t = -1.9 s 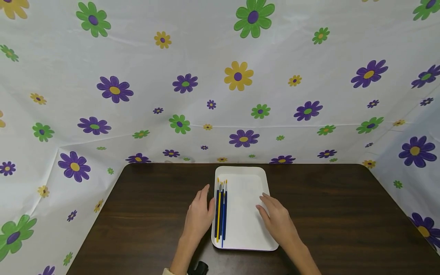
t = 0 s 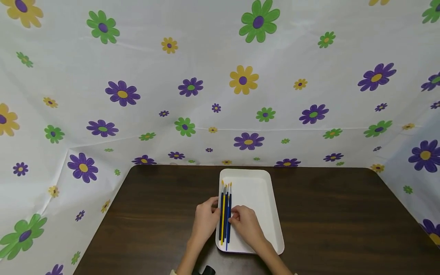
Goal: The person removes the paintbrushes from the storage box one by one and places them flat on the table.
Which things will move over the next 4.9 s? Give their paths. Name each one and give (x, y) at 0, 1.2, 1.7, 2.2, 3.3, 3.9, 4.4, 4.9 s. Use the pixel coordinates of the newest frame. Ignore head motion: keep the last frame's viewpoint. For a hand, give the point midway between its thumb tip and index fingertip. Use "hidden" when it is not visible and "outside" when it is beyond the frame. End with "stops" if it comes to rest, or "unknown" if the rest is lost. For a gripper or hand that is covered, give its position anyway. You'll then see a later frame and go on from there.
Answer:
dark navy paintbrush: (230, 213) (228, 214) (229, 214) (234, 213) (276, 206) (293, 212) (292, 213) (288, 213)
right hand: (233, 218) (232, 211) (231, 210) (235, 207) (279, 202) (298, 209) stops

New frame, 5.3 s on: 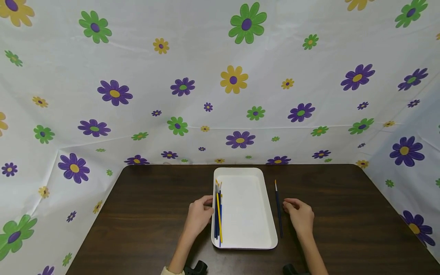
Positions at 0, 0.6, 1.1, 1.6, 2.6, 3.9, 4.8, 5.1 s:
right hand: (290, 203) (289, 202) (283, 198) (263, 200) (226, 210) (221, 211) (223, 211) (226, 210)

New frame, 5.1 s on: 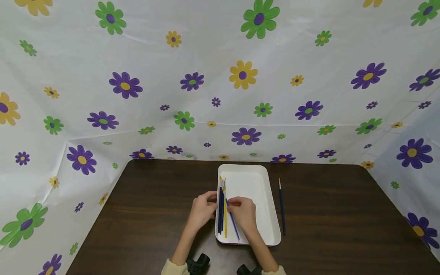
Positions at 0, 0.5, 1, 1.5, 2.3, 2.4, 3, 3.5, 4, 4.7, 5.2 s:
bright blue paintbrush: (230, 214) (243, 210) (257, 204) (286, 203) (302, 208) (301, 208) (301, 208) (296, 209) (292, 209) stops
right hand: (231, 206) (240, 201) (254, 194) (283, 193) (298, 202) (298, 202) (297, 202) (296, 202) (296, 201) (296, 199) (292, 194)

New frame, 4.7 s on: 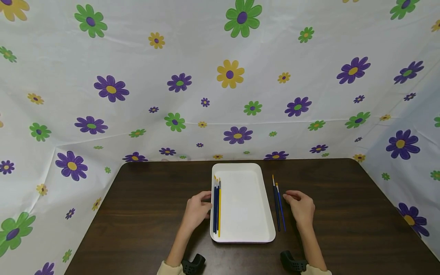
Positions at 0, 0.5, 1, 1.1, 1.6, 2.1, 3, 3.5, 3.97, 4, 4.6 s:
right hand: (290, 195) (285, 190) (272, 188) (269, 188) (254, 193) (240, 199) (229, 204) (225, 200) stops

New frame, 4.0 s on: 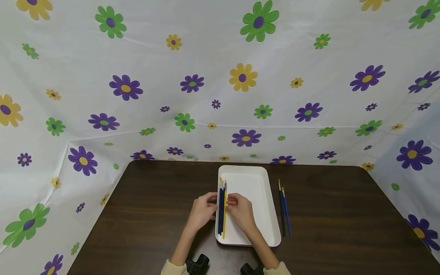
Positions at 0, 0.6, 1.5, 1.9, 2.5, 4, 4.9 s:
yellow paintbrush: (225, 210) (225, 209) (228, 209) (230, 210) (240, 208) (291, 206) (293, 211)
right hand: (229, 203) (227, 201) (229, 201) (230, 201) (240, 197) (295, 198) (297, 203)

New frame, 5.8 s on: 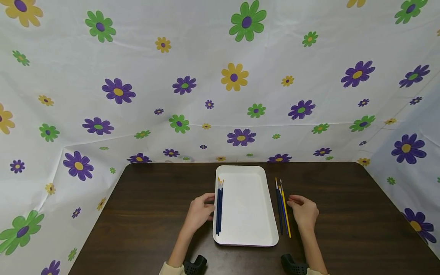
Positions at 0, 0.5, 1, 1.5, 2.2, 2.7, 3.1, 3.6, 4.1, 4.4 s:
right hand: (294, 200) (294, 199) (284, 192) (257, 195) (234, 207) (229, 209) (227, 206) (226, 204) stops

